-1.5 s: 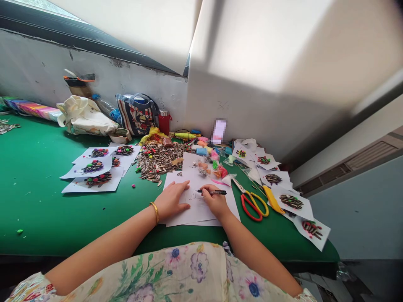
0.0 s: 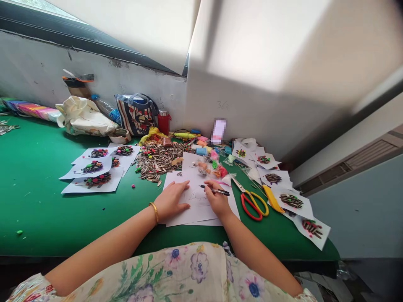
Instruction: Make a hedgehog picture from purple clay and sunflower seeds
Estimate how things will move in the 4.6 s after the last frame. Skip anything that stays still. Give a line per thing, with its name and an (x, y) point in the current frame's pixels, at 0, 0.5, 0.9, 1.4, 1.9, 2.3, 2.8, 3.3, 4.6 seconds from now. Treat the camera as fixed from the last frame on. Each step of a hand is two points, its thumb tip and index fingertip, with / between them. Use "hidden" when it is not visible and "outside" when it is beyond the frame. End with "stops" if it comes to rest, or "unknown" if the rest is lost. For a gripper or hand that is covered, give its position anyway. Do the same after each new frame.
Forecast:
right hand: (207, 187)/(204, 183) (202, 190)/(199, 191) (202, 191)/(199, 192) (203, 189)/(199, 191) (204, 188)/(200, 190) (204, 189)/(201, 191) stops

